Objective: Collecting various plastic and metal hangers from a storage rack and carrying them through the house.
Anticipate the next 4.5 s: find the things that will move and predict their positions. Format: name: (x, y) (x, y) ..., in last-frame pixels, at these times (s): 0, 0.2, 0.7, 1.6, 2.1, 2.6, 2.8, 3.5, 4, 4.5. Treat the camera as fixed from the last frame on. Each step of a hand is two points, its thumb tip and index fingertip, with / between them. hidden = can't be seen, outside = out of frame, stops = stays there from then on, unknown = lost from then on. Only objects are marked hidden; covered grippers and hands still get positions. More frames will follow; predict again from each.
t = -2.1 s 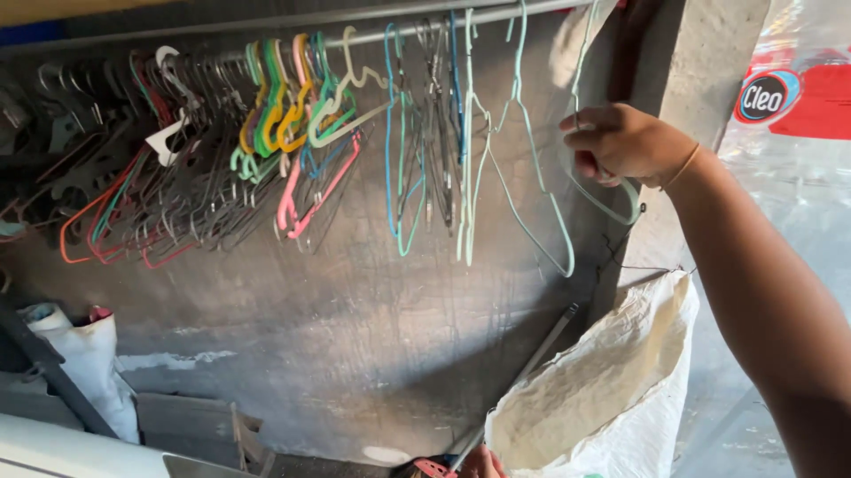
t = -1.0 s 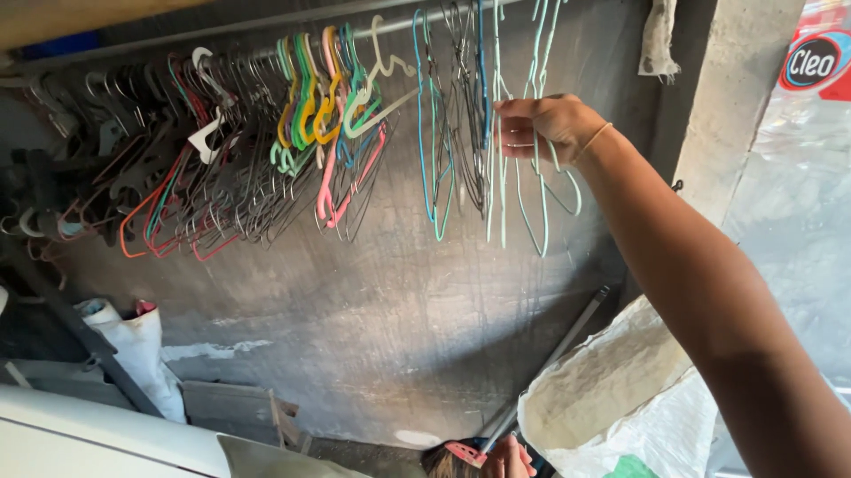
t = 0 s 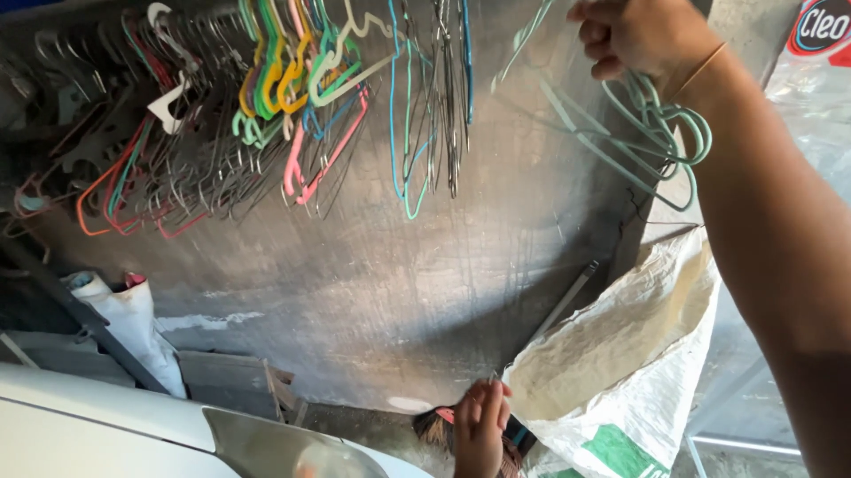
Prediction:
bunch of pale mint hangers: (632, 113) (657, 161) (563, 382) (490, 406) (482, 403) (466, 403) (474, 404) (441, 391) (465, 407) (466, 414)
dark blue hanger: (467, 64) (467, 64) (467, 64) (467, 64) (459, 60) (492, 53) (527, 46) (495, 365) (498, 427) (502, 439)
thin metal wire hanger: hidden hidden hidden hidden hidden (427, 99) (427, 99) (427, 99) (427, 99) (484, 78)
left hand: (496, 383)/(504, 392) (500, 373)/(505, 361) (569, 352)/(527, 301) (490, 356)/(497, 362) (494, 378)/(502, 393) (485, 378)/(494, 390) (487, 374)/(497, 392) (495, 341)/(493, 341) (488, 361)/(495, 370) (485, 369)/(490, 376)
right hand: (586, 7)/(582, 27) (629, 55)/(609, 71) (572, 396)/(560, 396) (538, 314)/(525, 306) (457, 4)/(477, 18) (488, 33)/(489, 40) outside/(528, 3) (526, 398)/(512, 358) (452, 83)/(462, 95) (482, 43)/(475, 57)

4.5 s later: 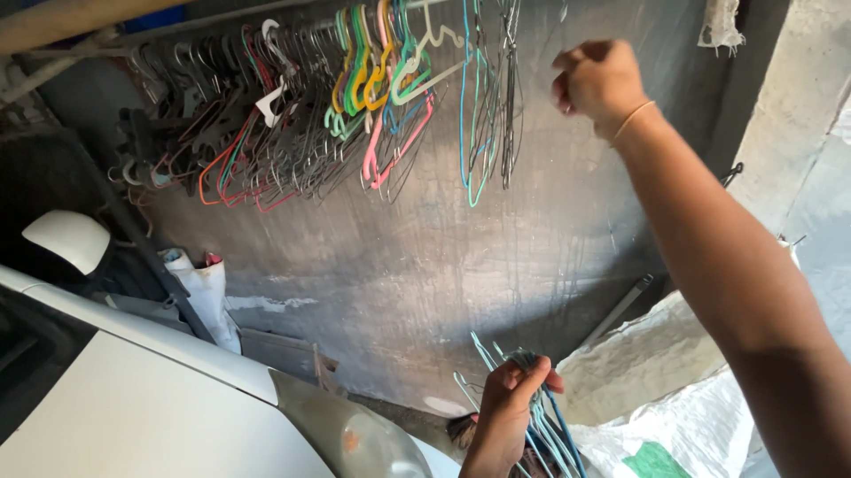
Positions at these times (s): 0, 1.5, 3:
bunch of pale mint hangers: (521, 405) (500, 401) (505, 404)
dark blue hanger: (561, 425) (543, 423) (532, 424)
thin metal wire hanger: (572, 80) (524, 425) hidden
tangled bunch of dark wire hangers: (509, 106) (509, 106) (524, 95)
left hand: (543, 363)/(547, 372) (518, 358)/(520, 367) (523, 364)/(529, 373)
right hand: (563, 52)/(555, 65) (583, 292)/(563, 282) (532, 58)/(530, 69)

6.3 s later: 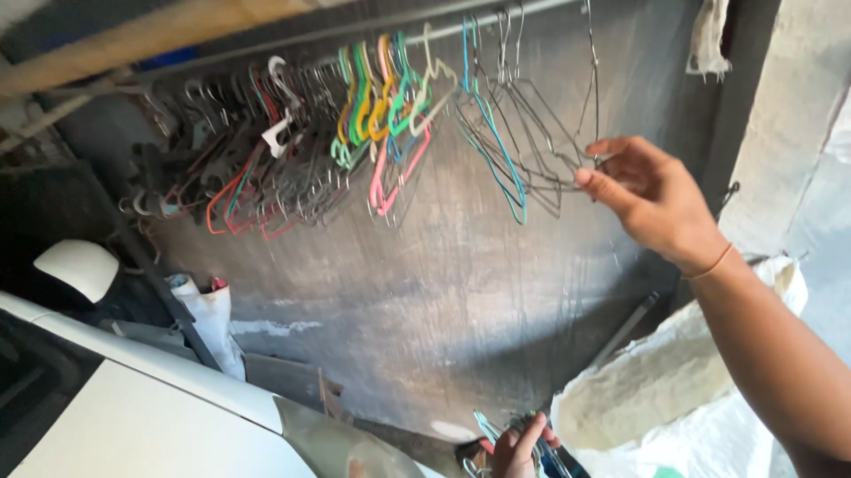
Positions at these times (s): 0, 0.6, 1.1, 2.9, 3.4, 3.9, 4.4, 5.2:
bunch of pale mint hangers: (512, 441) (525, 460) (521, 457) (505, 450) (512, 450) (519, 450) (514, 447) (515, 443)
tangled bunch of dark wire hangers: (545, 139) (571, 138) (568, 138) (562, 136) (637, 122) (621, 116) (624, 120) (616, 110)
right hand: (584, 180)/(588, 157) (661, 180)/(671, 145) (629, 165)/(675, 156) (560, 117)/(572, 140) (671, 102)/(697, 105) (649, 110)/(665, 55) (595, 90)/(618, 109) (622, 61)/(624, 58)

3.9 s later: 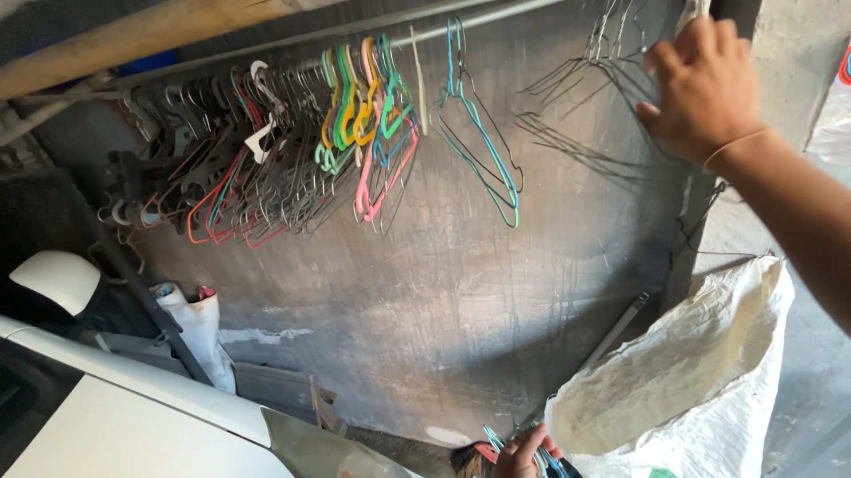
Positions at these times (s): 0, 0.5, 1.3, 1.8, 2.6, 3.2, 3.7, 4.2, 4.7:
bunch of pale mint hangers: (519, 451) (513, 449) (514, 444) (513, 447) (510, 452) (491, 404) (518, 421) (503, 425) (494, 425)
tangled bunch of dark wire hangers: (612, 117) (615, 121) (606, 111) (608, 120) (631, 130) (631, 130) (617, 125) (603, 120) (615, 116)
left hand: (538, 429)/(545, 431) (538, 422)/(540, 429) (539, 420)/(544, 428) (539, 423)/(545, 430) (537, 425)/(543, 435) (574, 413)/(558, 406) (560, 414)/(560, 419) (550, 416)/(553, 420) (536, 418)/(541, 424)
right hand: (640, 111)/(655, 56) (587, 91)/(610, 110) (613, 63)/(615, 60) (622, 68)/(634, 66) (762, 205)/(767, 202) outside/(578, 458) (613, 101)/(621, 90) (616, 113)/(623, 117) outside

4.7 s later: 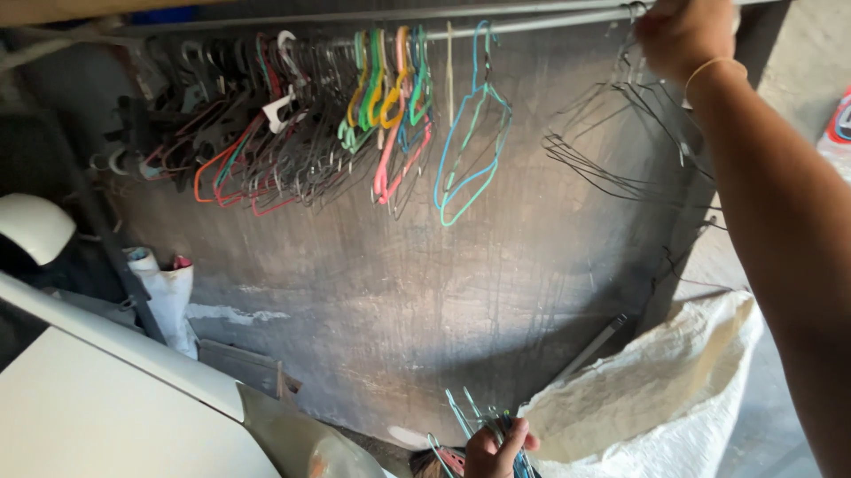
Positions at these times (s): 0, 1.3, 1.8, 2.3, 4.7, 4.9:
bunch of pale mint hangers: (479, 428) (478, 407) (473, 409) (468, 411) (474, 404) (483, 418)
tangled bunch of dark wire hangers: (632, 143) hidden hidden (632, 143) (670, 125) (670, 125)
left hand: (522, 425)/(524, 431) (522, 394)/(523, 398) (517, 395)/(519, 401) (510, 399)/(512, 405) (498, 399)/(502, 409) (499, 400)/(503, 406)

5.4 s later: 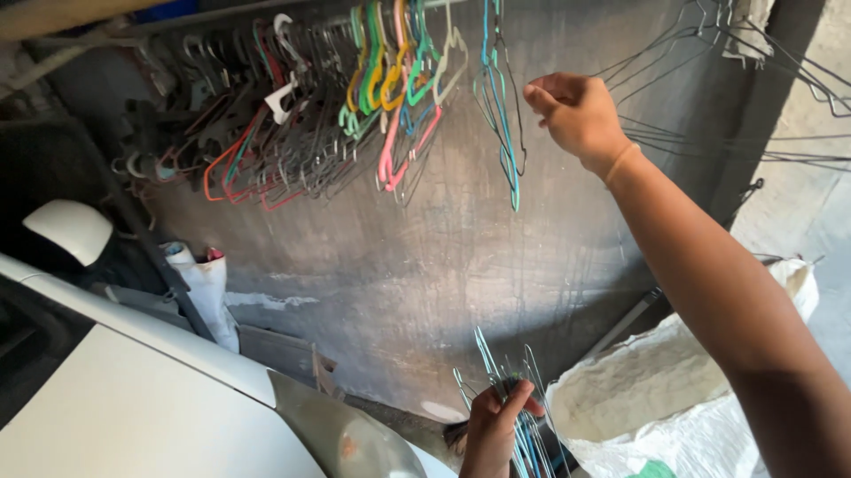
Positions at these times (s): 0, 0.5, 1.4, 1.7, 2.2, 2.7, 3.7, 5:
bunch of pale mint hangers: (505, 401) (496, 396) (497, 403) (491, 394) (498, 388) (521, 380) (508, 393) (519, 408)
bunch of blue, teal and black thin hangers: (503, 122) (483, 122) (541, 100) (566, 235) (575, 380) (569, 406) (554, 422) (548, 411)
left hand: (525, 385)/(531, 392) (518, 382)/(525, 391) (518, 383)/(523, 392) (508, 358)/(511, 359) (550, 356)/(533, 343) (568, 363)/(551, 353) (541, 357)/(528, 342) (528, 381)/(533, 387)
right hand: (527, 89)/(528, 95) (485, 81)/(481, 98) (541, 53)/(530, 62) (583, 253)/(570, 268) (595, 415)/(592, 434) (611, 459)/(599, 451) (581, 450)/(584, 442) unknown

